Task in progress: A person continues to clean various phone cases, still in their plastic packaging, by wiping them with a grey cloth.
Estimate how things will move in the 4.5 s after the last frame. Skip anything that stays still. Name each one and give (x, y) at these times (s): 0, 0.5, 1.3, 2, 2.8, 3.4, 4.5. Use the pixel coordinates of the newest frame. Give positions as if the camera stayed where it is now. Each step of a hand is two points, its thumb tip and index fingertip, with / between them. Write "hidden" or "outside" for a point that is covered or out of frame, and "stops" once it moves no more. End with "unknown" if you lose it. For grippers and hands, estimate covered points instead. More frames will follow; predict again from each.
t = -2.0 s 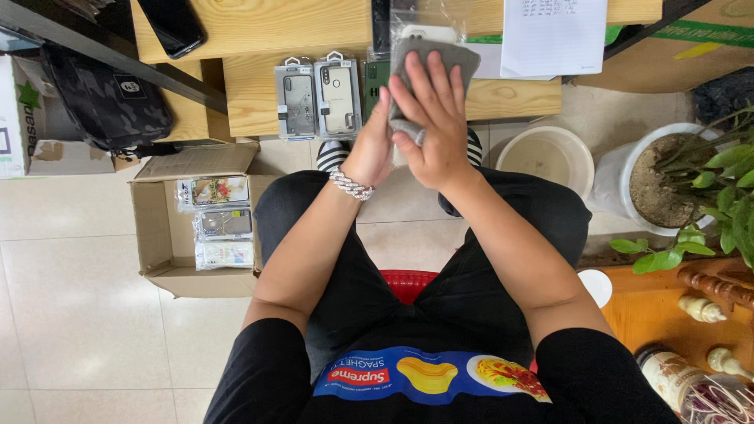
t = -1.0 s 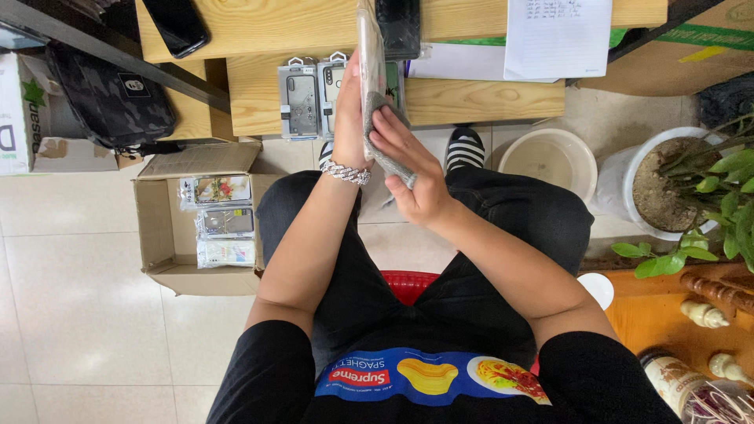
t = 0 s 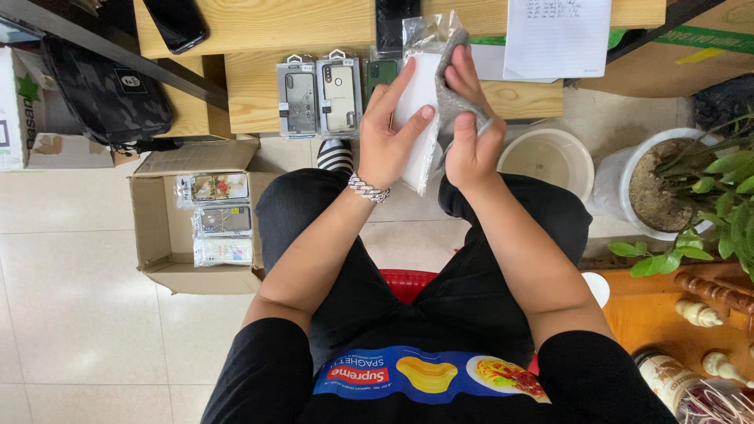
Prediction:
white phone case in clear plastic bag: (422, 113) (352, 67) (425, 118) (394, 68) (401, 60) (403, 59) (385, 47)
grey cloth: (455, 94) (390, 134) (464, 95) (409, 115) (409, 118) (410, 118) (397, 97)
left hand: (430, 115)/(409, 70) (349, 61)/(321, 42) (437, 129)/(436, 79) (365, 91)/(389, 91) (364, 86)/(386, 85) (365, 87)/(381, 90) (357, 73)/(400, 66)
right hand: (464, 120)/(450, 77) (411, 179)/(381, 137) (506, 104)/(475, 56) (385, 304)/(375, 244) (330, 422)/(320, 411) outside (355, 187)/(373, 111)

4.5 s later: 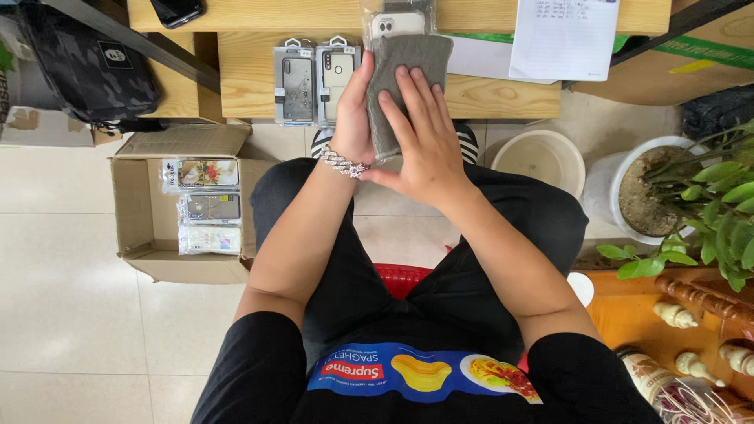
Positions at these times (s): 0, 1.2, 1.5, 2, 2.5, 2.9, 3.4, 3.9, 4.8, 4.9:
white phone case in clear plastic bag: (398, 35) (358, 63) (355, 48) (420, 121) (417, 122) (415, 124) (413, 125) (403, 146) (399, 133) (398, 133)
grey cloth: (406, 88) (437, 101) (378, 107) (451, 59) (423, 84) (425, 96) (470, 86) (439, 76) (472, 85) (501, 79)
left hand: (368, 61)/(412, 56) (326, 30)/(361, 14) (315, 27)/(352, 4) (424, 107)/(437, 76) (431, 116)/(439, 82) (432, 131)/(436, 90) (427, 125)/(443, 81) (414, 132)/(414, 59) (399, 126)/(404, 38) (396, 122)/(399, 34)
right hand: (357, 179)/(382, 101) (451, 97)/(448, 95) (366, 162)/(362, 131) (440, 104)/(449, 50) (410, 131)/(398, 100) (406, 138)/(392, 101) (478, 80)/(467, 59) (431, 117)/(420, 89) (503, 82)/(481, 74) (557, 80)/(523, 48)

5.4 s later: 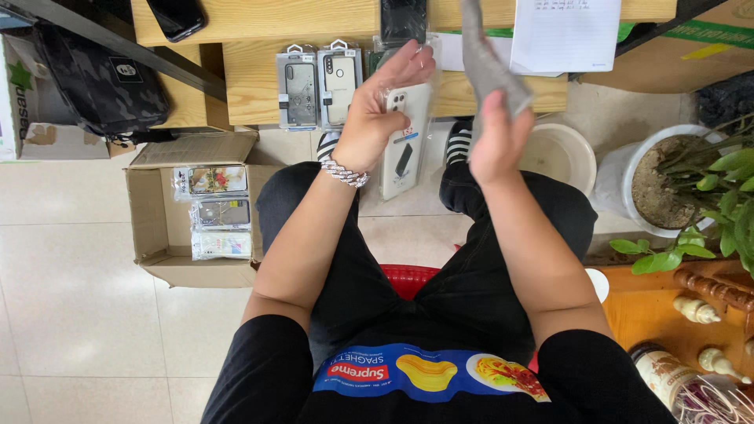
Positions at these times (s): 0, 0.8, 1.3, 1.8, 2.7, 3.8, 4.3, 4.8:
white phone case in clear plastic bag: (404, 137) (404, 175) (397, 141) (416, 158) (406, 175) (401, 161) (417, 158) (405, 145)
grey cloth: (489, 68) (431, 84) (460, 82) (455, 70) (423, 78) (419, 83) (456, 80) (477, 73)
left hand: (404, 132)/(416, 50) (419, 145)/(420, 85) (397, 143)/(397, 42) (424, 156)/(439, 68) (431, 132)/(429, 85) (423, 122)/(417, 80) (420, 153)/(437, 72) (398, 140)/(412, 49)
right hand: (496, 101)/(482, 52) (413, 134)/(391, 94) (491, 72)/(472, 94) (458, 88)/(455, 49) (407, 133)/(391, 88) (414, 134)/(404, 90) (468, 78)/(458, 70) (499, 75)/(486, 58)

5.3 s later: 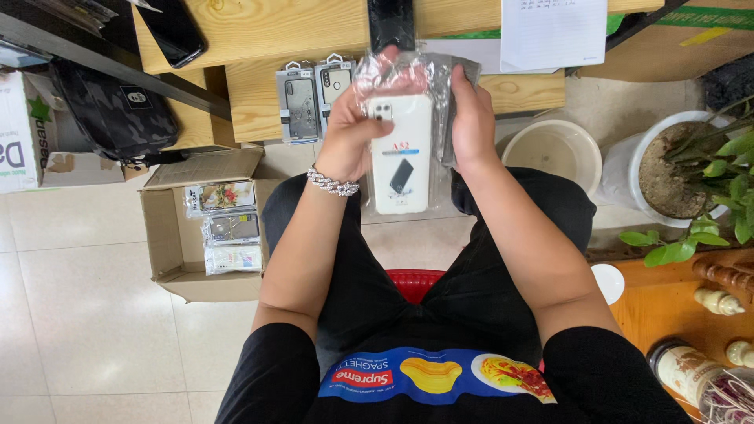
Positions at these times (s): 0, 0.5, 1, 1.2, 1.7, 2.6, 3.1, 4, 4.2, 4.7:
white phone case in clear plastic bag: (401, 148) (390, 92) (360, 55) (377, 53) (432, 124) (417, 71) (439, 111) (405, 81) (422, 91) (346, 50)
grey cloth: (450, 100) (429, 103) (379, 129) (393, 109) (455, 65) (417, 86) (487, 46) (445, 74) (472, 67) (434, 83)
left hand: (399, 132)/(393, 62) (378, 81)/(399, 91) (343, 96)/(356, 54) (349, 107)/(374, 82) (443, 148)/(444, 95) (376, 99)/(411, 77) (425, 136)/(433, 83) (381, 91)/(383, 60) (399, 99)/(406, 69) (318, 65)/(312, 39)
right hand: (461, 74)/(459, 85) (471, 72)/(437, 74) (349, 185)/(340, 143) (359, 169)/(350, 126) (446, 88)/(448, 38) (393, 135)/(385, 85) (501, 53)/(490, 16) (444, 104)/(440, 55) (472, 83)/(469, 34) (443, 121)/(427, 127)

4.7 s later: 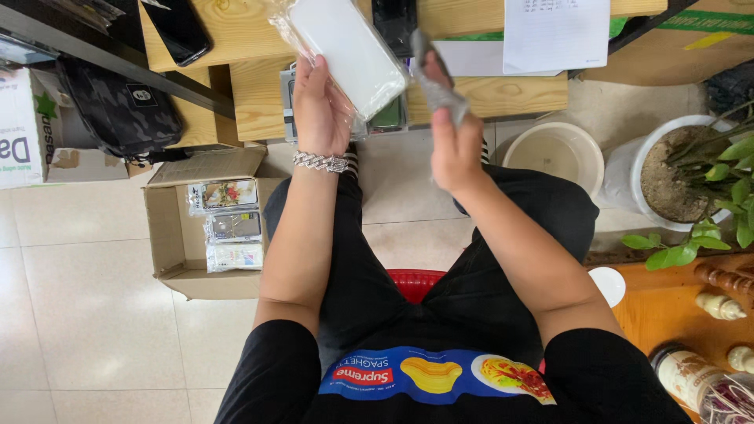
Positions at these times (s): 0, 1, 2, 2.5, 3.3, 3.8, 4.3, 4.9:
white phone case in clear plastic bag: (349, 49) (361, 56) (444, 115) (377, 88) (417, 119) (334, 70) (359, 62) (409, 106)
grey cloth: (436, 82) (420, 99) (472, 46) (408, 96) (433, 81) (397, 150) (406, 144) (443, 94)
left hand: (321, 64)/(315, 38) (330, 62)/(351, 41) (423, 111)/(446, 94) (363, 71)/(407, 88) (416, 109)/(427, 67) (320, 63)/(299, 50) (370, 86)/(331, 53) (396, 100)/(418, 67)
right hand: (444, 119)/(428, 126) (384, 165)/(374, 114) (475, 61)/(474, 22) (415, 128)/(405, 89) (433, 104)/(420, 63) (411, 164)/(387, 173) (405, 151)/(386, 115) (475, 97)/(442, 59)

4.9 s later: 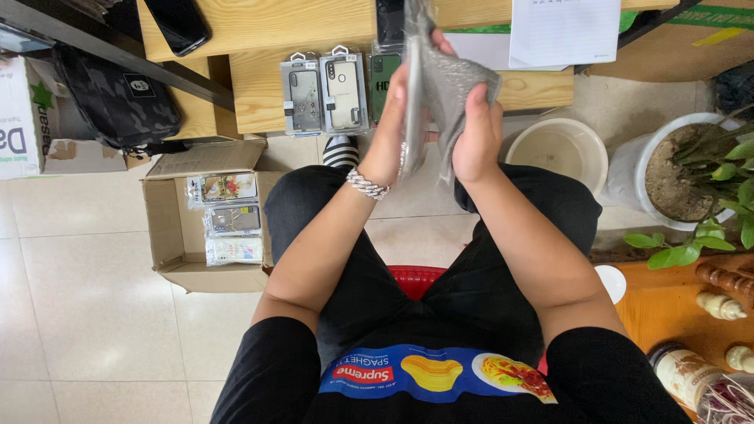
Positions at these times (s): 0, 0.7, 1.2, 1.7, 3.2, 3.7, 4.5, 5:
white phone case in clear plastic bag: (412, 100) (386, 60) (422, 129) (416, 130) (404, 138) (412, 121) (404, 169) (437, 176)
grey cloth: (448, 88) (389, 118) (451, 80) (439, 86) (425, 87) (472, 67) (420, 90) (459, 86)
left hand: (399, 94)/(422, 60) (364, 86)/(402, 70) (414, 113)/(438, 80) (422, 130)/(423, 109) (407, 128)/(421, 82) (398, 139)/(415, 61) (421, 139)/(430, 115) (436, 174)/(469, 116)
right hand: (481, 92)/(448, 51) (378, 173)/(365, 125) (449, 125)/(429, 72) (424, 126)/(399, 90) (403, 130)/(395, 90) (456, 110)/(453, 65) (393, 140)/(379, 107) (487, 60)/(481, 87)

